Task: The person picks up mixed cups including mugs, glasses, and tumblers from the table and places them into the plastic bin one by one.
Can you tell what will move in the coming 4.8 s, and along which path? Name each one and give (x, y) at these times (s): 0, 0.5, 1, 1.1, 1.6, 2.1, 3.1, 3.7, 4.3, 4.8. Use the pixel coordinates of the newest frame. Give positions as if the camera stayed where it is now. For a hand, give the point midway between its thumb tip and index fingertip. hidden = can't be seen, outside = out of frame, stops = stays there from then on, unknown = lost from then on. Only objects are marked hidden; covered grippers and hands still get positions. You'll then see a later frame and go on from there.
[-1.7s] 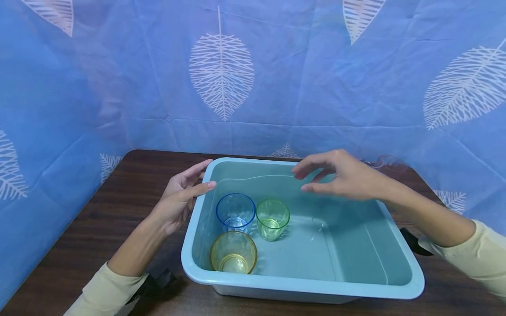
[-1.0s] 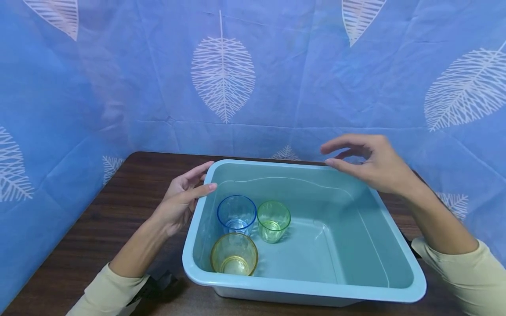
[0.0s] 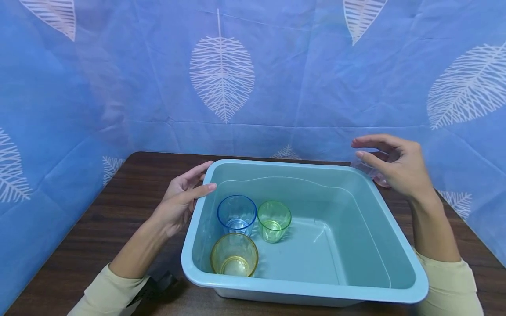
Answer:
right hand: (363, 149) (365, 149) (364, 152) (364, 152) (361, 158) (354, 164) unknown

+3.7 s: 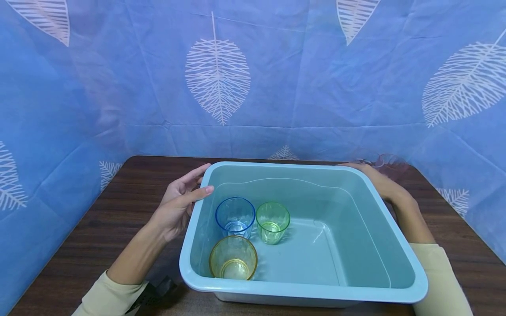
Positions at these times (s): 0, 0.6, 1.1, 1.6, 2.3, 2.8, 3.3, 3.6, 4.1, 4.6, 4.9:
pink translucent cup: hidden hidden hidden (349, 164) (355, 163) (360, 161) (365, 162) (369, 161) (370, 161) (375, 159) (380, 158)

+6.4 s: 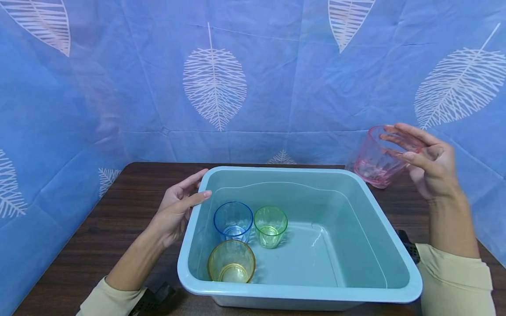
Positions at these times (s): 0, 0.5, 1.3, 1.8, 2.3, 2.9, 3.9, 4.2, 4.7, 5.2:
pink translucent cup: (385, 156) (391, 155) (388, 158) (385, 161) (378, 165) (368, 175) (352, 187) (350, 188) (341, 200) (326, 214)
right hand: (405, 139) (409, 138) (406, 140) (403, 143) (400, 148) (390, 159) (370, 172) (368, 171) (355, 183) (338, 199)

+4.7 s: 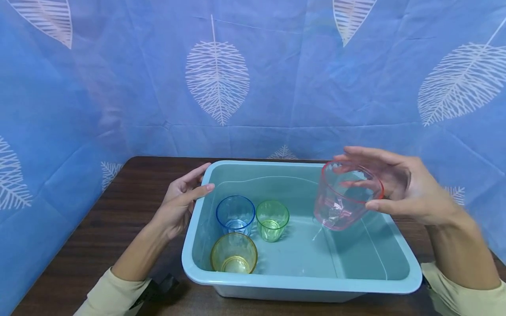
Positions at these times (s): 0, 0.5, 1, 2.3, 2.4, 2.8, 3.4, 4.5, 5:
pink translucent cup: (346, 195) (331, 209) (318, 218) (297, 235) (295, 235) (290, 241) (283, 246) (280, 251) (280, 251)
right hand: (360, 178) (343, 194) (326, 206) (300, 227) (299, 228) (292, 236) (282, 241) (277, 226) (316, 180)

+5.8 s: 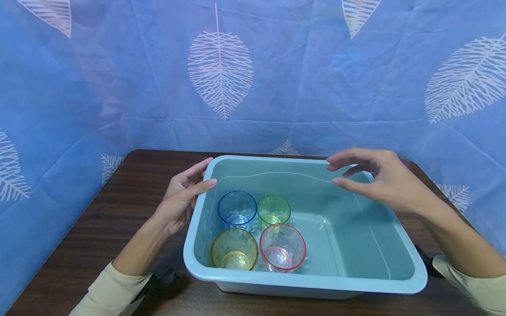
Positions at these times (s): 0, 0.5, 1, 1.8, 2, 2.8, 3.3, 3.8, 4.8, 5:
right hand: (337, 173) (340, 169) (340, 172) (357, 165) (370, 157) (385, 144) (382, 139) (385, 142) (382, 149) (381, 150)

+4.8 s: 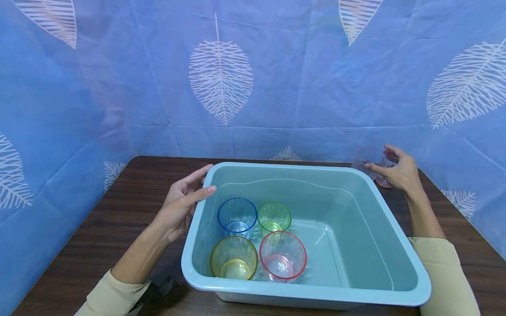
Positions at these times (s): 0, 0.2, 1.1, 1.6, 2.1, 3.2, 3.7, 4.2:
clear colorless glass: (366, 162) (366, 162) (366, 162) (366, 162) (368, 162) (372, 166) (375, 168) (379, 167)

